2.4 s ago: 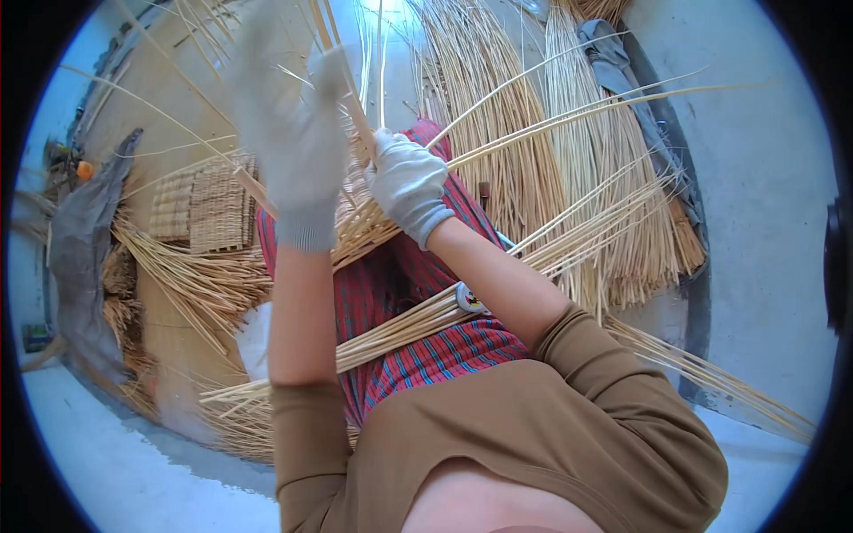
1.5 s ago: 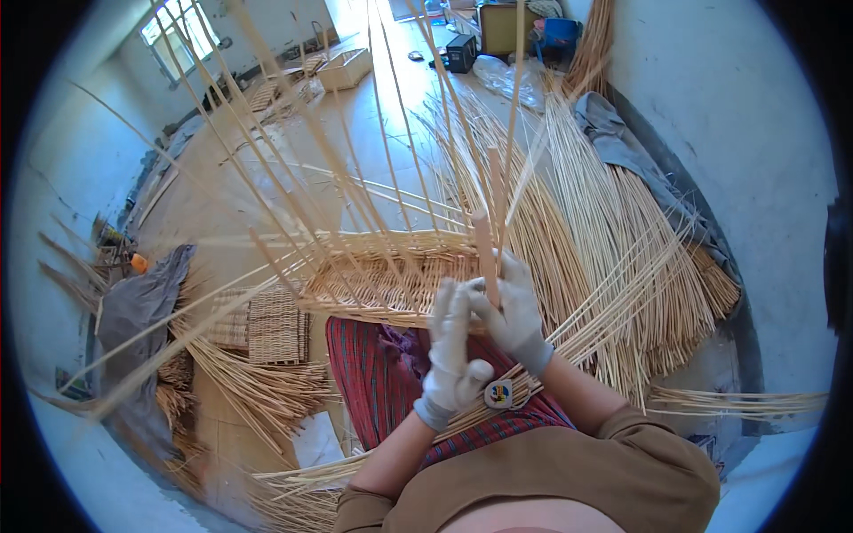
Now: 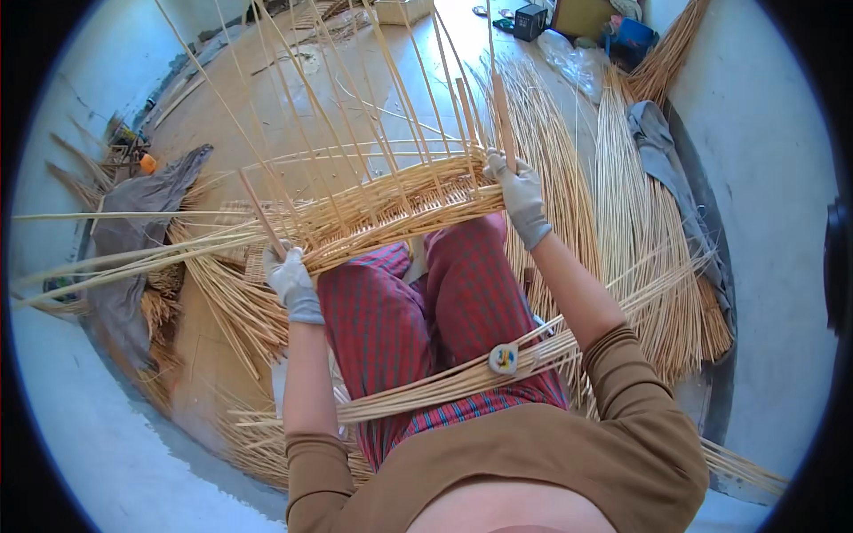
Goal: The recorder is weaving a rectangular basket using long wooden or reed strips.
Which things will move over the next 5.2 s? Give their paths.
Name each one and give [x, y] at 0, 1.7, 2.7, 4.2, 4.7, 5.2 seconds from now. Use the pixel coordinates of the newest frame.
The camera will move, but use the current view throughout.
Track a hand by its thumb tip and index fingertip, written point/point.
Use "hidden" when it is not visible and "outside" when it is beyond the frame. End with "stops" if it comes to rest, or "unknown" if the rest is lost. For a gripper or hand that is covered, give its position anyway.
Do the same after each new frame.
rectangular wicker basket: [393, 211] [403, 277] [387, 281] [396, 279] stops
long single reed strip: hidden [575, 192] [548, 236] [539, 177] [543, 189] [547, 178]
left hand: [296, 246]/[287, 243] [391, 306]/[393, 304] [474, 263]/[468, 261] [475, 263]/[473, 233] [469, 269]/[453, 219] [476, 272]/[460, 221]
right hand: [494, 159]/[489, 161] [584, 189]/[569, 191] [584, 209]/[582, 213] [444, 214]/[464, 219] [476, 270]/[469, 227] [533, 196]/[521, 195]

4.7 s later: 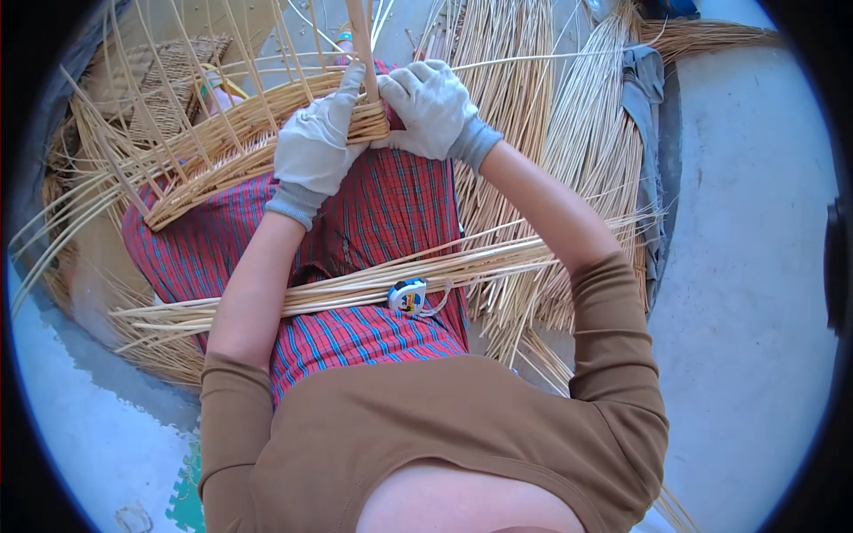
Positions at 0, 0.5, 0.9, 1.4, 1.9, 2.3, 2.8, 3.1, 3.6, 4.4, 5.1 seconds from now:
rectangular wicker basket: [260, 147] [263, 139] [261, 137] [266, 138] [267, 143] [267, 141] [284, 130] [278, 134] [291, 133] [281, 135] [281, 135]
bundle of long reeds: [393, 277] [393, 277] [393, 277] [393, 277] [393, 277] [393, 277] [393, 277] [393, 277] [393, 277] [337, 244] [319, 243]
long single reed strip: [507, 60] [518, 48] [538, 56] [177, 192] [104, 210] hidden hidden hidden hidden hidden hidden
left hand: [366, 138]/[356, 65] [374, 144]/[366, 70] [370, 147]/[366, 72] [360, 138]/[358, 107] [249, 146]/[257, 138] [308, 79]/[308, 76] [375, 22]/outside [281, 120]/[310, 76] [283, 141]/[306, 89] [242, 240]/[229, 227] [231, 227]/[234, 206]
right hand: [375, 141]/[378, 80] [487, 65]/[471, 59] [537, 63]/[497, 73] [300, 162]/[297, 142] [341, 85]/[344, 85] [340, 112]/[370, 95] [384, 76]/[391, 69] [379, 96]/[409, 64] [355, 157]/[357, 134] [373, 291]/[378, 281] [354, 224]/[354, 208]

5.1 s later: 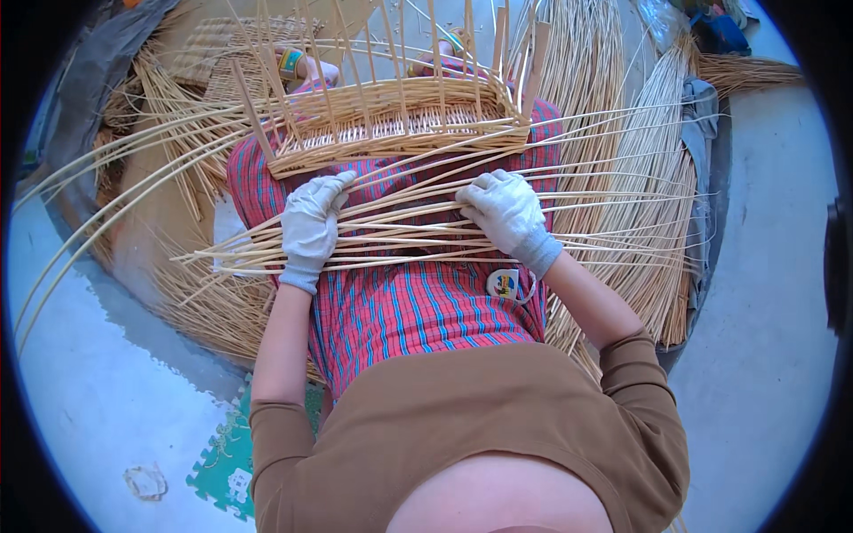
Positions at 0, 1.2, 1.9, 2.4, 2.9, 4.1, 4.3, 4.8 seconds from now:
bundle of long reeds: [420, 227] [388, 235] [384, 241] [434, 237] [434, 237] [434, 237] [434, 237] [464, 246]
long single reed strip: hidden hidden [375, 292] [480, 121] [626, 142] [604, 150] [606, 149] [622, 118]
left hand: [342, 195]/[351, 176] [314, 216]/[326, 194] [223, 272]/[220, 241] [251, 210]/[252, 194] [410, 152]/[422, 106] [456, 125]/[451, 131] [456, 121]/[452, 126] [417, 265]/[417, 219]
right hand: [465, 212]/[466, 198] [484, 194]/[471, 195] [449, 187]/[444, 172] [563, 129]/[569, 118] [590, 125]/[591, 118] [578, 126]/[582, 113] [557, 141]/[547, 139] [508, 245]/[504, 235]

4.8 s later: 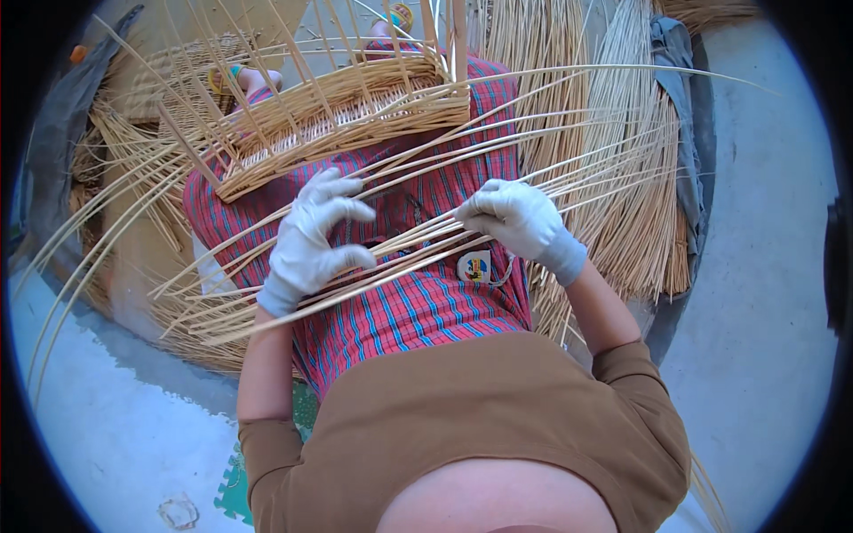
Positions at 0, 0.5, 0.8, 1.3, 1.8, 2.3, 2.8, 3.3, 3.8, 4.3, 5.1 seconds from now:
bundle of long reeds: [420, 233] [399, 212] [388, 220] [347, 234] [464, 177] [465, 158] [446, 78] [448, 83] [440, 93] [453, 101] [462, 108]
small bunch of pale reeds: hidden hidden hidden hidden hidden hidden hidden hidden hidden [565, 160] [611, 143]
left hand: [374, 262]/[364, 215] [333, 227]/[325, 222] [333, 241]/[325, 233] [324, 232]/[313, 222] [355, 229]/[342, 194] [393, 233]/[391, 181] [376, 197]/[376, 175] [370, 193]/[368, 185] [366, 199]/[366, 183] [389, 201]/[382, 180] [401, 201]/[395, 159]
right hand: [470, 223]/[463, 213] [453, 197]/[451, 187] [453, 194]/[456, 184] [425, 258]/[413, 241] [345, 260]/[346, 250] [501, 153]/[500, 151] [550, 183]/[564, 184] [522, 176]/[530, 189] [531, 189]/[542, 198] [537, 203]/[544, 208] [588, 212]/[589, 214]

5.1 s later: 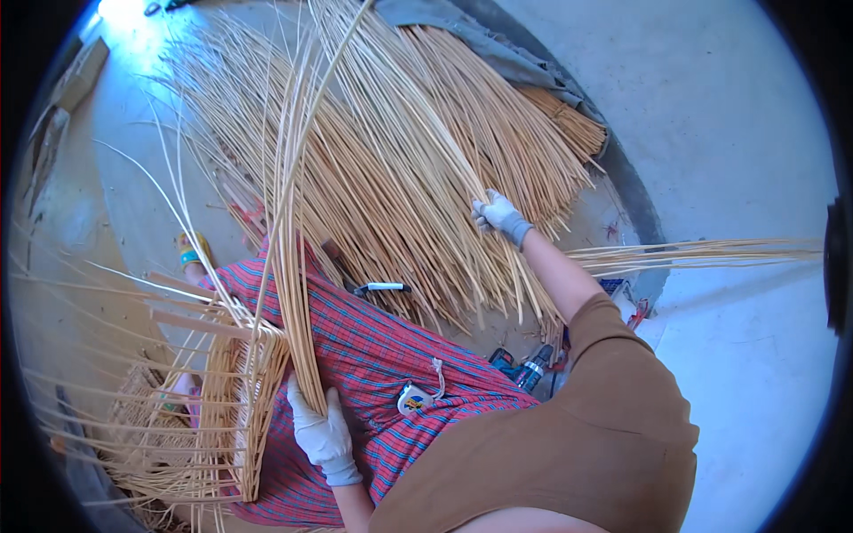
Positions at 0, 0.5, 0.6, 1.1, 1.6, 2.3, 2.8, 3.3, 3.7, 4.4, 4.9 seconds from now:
rectangular wicker basket: [240, 413] [240, 413] [240, 413] [240, 413] [240, 413] [238, 401] [239, 405] [239, 395] [240, 395] [241, 406] [236, 405]
bundle of long reeds: [291, 280] [339, 344] [339, 352] [335, 436] stops
small bunch of pale reeds: [426, 120] [271, 191] [264, 221] [294, 365] [296, 387] stops
long single reed strip: hidden hidden hidden hidden [213, 481] [252, 357] [132, 423] [163, 359] [216, 327] hidden hidden
left hand: [332, 395]/[297, 376] [379, 421]/[338, 402] [383, 456]/[369, 452] [277, 470]/[272, 469] [251, 440]/[250, 435] [256, 381]/[259, 377] [239, 375]/[255, 380] [235, 369]/[250, 384] [254, 326]/[260, 324] [254, 333]/[212, 311] [260, 322]/[219, 302]
right hand: [470, 199]/[473, 196] [253, 226]/[239, 244] [242, 349]/[231, 346] [325, 481]/[336, 478] [248, 334]/[243, 323] [283, 293]/[284, 285] [193, 334]/[156, 319] [251, 310]/[243, 305] [230, 240]/[226, 215] [286, 308]/[220, 276] [269, 313]/[230, 279]

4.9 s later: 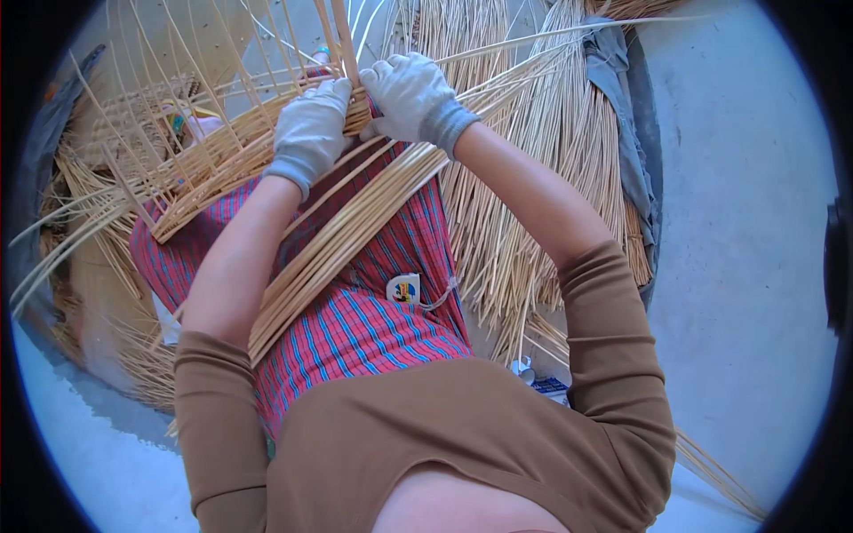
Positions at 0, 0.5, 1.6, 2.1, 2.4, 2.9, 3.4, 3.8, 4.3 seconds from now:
small tape measure: [403, 289] [403, 289] [403, 289] [401, 280] [363, 234] [372, 98] [384, 11] [387, 19] hidden
bundle of long reeds: [367, 213] [367, 213] [367, 213] [342, 236] [339, 220] [317, 206] stops
small bunch of pale reeds: [360, 157] [360, 157] [360, 157] [334, 226] hidden hidden hidden hidden hidden
left hand: [347, 128]/[341, 84] [270, 176]/[259, 116] [274, 161]/[261, 119] [316, 262]/[307, 236] [309, 241]/[321, 231] [251, 212]/[259, 200] [121, 142]/[123, 130] [118, 152]/[127, 140] [110, 149]/[104, 142]
right hand: [367, 127]/[373, 78] [349, 131]/[357, 57] [290, 158]/[301, 110] [388, 287]/[394, 252] [351, 214]/[331, 191] [270, 239]/[233, 187] [380, 11]/[378, 5] [385, 21]/[361, 16] [355, 159]/[328, 139]

